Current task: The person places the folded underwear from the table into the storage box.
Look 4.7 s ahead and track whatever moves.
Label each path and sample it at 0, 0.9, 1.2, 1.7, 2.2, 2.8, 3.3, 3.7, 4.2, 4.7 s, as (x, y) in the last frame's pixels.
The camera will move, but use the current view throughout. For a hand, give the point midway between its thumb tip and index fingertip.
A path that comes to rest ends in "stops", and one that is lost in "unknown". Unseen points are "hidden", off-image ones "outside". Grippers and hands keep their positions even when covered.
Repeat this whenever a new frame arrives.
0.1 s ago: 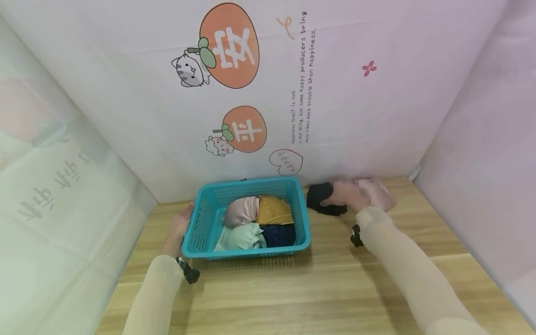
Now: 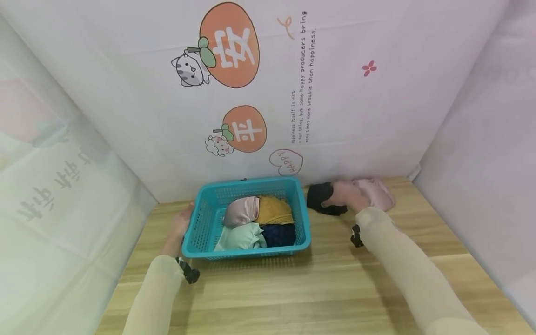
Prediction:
black folded underwear: (324, 199) (323, 199) (323, 199) (321, 199) (321, 193) (318, 185) (316, 179) (310, 176) (300, 178) (283, 183)
right hand: (330, 193) (334, 199) (334, 201) (334, 202) (331, 194) (332, 188) (330, 184) (326, 184) (317, 186) (302, 190)

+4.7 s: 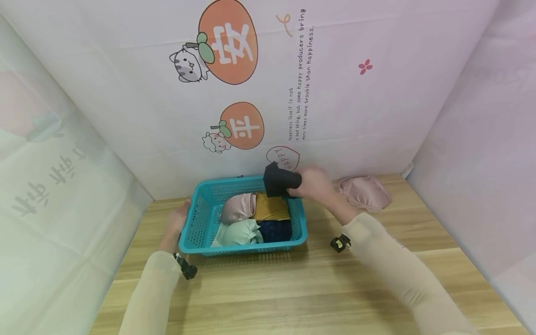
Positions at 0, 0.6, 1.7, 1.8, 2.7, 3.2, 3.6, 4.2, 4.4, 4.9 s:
black folded underwear: (281, 180) (271, 185) (247, 197) (246, 199) (230, 209) (220, 213) (214, 216) (211, 221) (210, 223) (216, 231)
right hand: (299, 187) (288, 192) (265, 202) (264, 203) (248, 211) (235, 214) (230, 216) (228, 223) (227, 225) (223, 225)

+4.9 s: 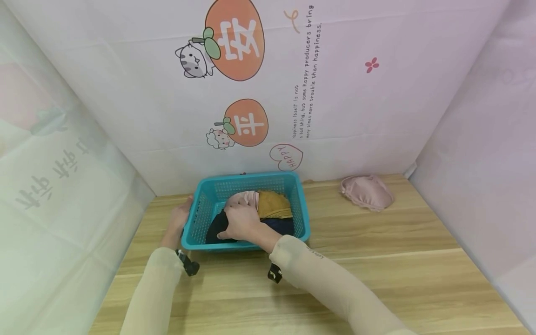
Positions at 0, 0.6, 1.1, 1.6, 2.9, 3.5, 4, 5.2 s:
right hand: (226, 223) (231, 220) (243, 217) (247, 215) (271, 201) (288, 195) (295, 192) (317, 184)

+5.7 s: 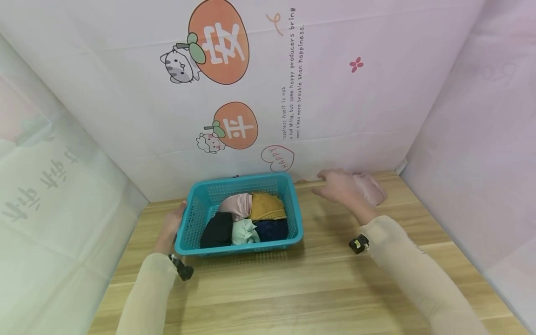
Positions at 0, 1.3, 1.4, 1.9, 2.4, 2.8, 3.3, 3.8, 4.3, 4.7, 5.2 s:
pink lace-edged underwear: (366, 188) (366, 188) (366, 188) (366, 188) (366, 188) (366, 188) (366, 188) (355, 187) (353, 187) stops
right hand: (321, 181) (343, 177) (344, 178) (354, 180) (359, 181) (361, 182) (363, 182) (362, 184) (365, 189) stops

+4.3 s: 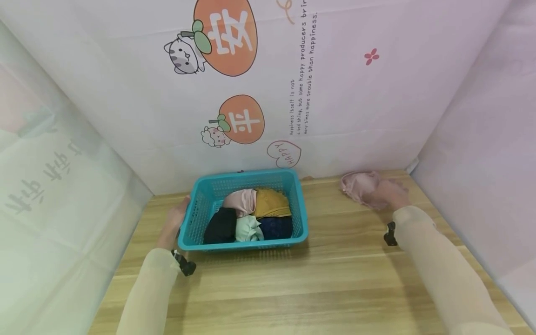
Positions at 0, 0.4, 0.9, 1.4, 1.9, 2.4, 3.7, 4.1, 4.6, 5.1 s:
pink lace-edged underwear: (365, 188) (363, 189) (361, 187) (355, 184) (347, 188) (341, 193) (328, 176) (321, 173) (308, 172) (293, 172)
right hand: (374, 188) (373, 193) (374, 190) (367, 186) (357, 189) (352, 198) (342, 182) (336, 179) (324, 178) (311, 177)

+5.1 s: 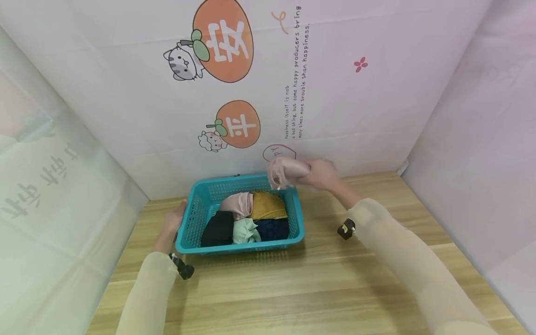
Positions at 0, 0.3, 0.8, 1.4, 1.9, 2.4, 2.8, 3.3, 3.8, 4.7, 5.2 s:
pink lace-edged underwear: (289, 173) (281, 174) (271, 175) (257, 176) (246, 178) (237, 180) (230, 183) (220, 188) (219, 200) stops
right hand: (306, 179) (297, 179) (289, 180) (274, 179) (264, 181) (255, 181) (249, 184) (237, 187) (229, 193) (236, 185) (249, 188)

